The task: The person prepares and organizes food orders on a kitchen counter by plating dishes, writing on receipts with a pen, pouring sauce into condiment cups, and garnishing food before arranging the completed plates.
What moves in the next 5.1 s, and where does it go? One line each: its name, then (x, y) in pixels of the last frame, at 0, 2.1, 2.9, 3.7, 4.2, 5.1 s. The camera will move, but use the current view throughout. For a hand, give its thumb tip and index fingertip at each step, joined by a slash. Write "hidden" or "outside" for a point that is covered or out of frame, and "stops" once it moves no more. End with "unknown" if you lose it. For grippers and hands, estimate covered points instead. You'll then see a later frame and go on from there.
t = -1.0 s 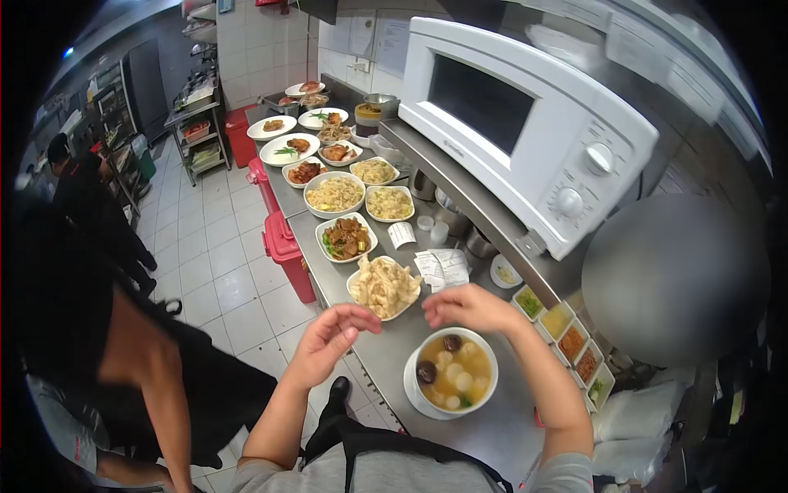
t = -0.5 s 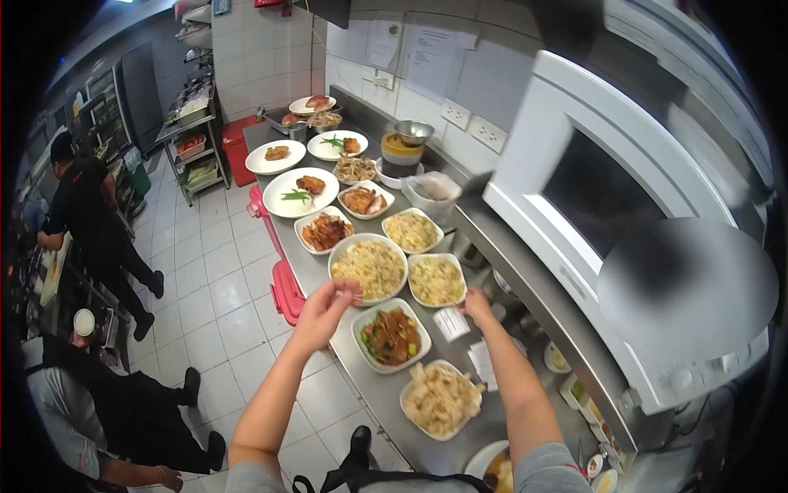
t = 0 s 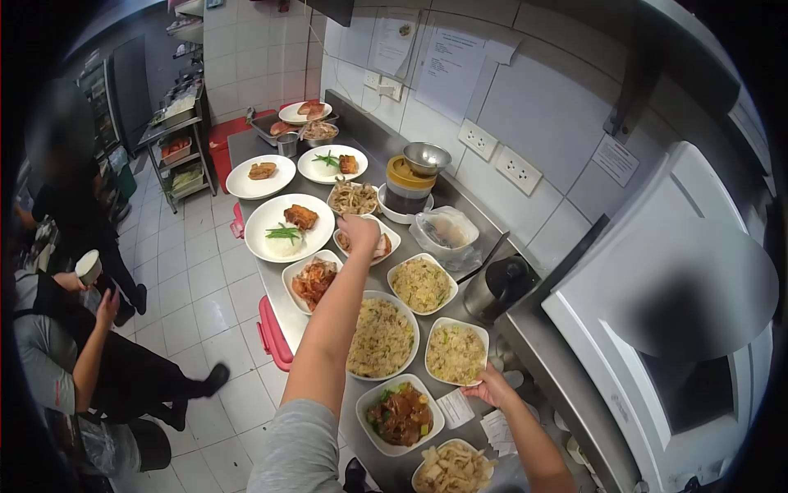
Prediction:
square white bowl of fried rice: (457, 352) (456, 359) outside outside stops
square white bowl of brown fried strips: (353, 198) (340, 180) (522, 475) outside outside outside
left hand: (364, 223)/(348, 217) (324, 201)/(330, 197) outside/(489, 465) outside outside outside
right hand: (474, 376)/(470, 359) (472, 380)/(467, 364) outside outside outside outside

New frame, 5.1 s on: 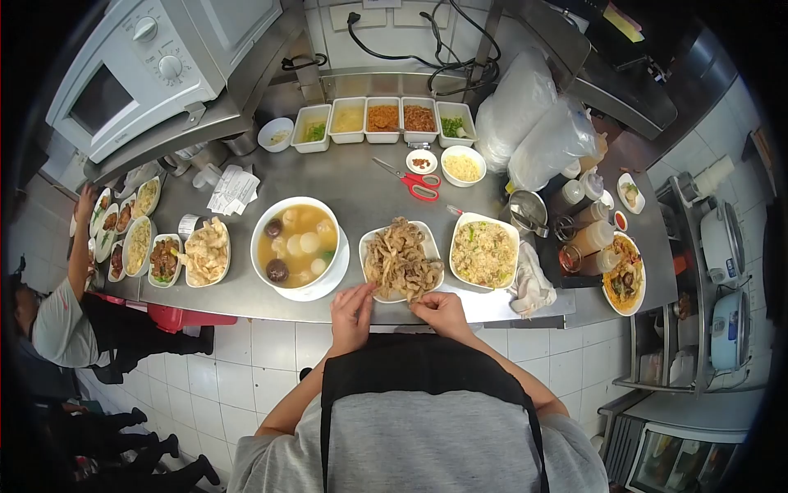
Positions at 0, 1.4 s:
left hand: (372, 296)/(374, 286) (384, 289)/(372, 263)
right hand: (414, 306)/(417, 310) (441, 270)/(442, 257)

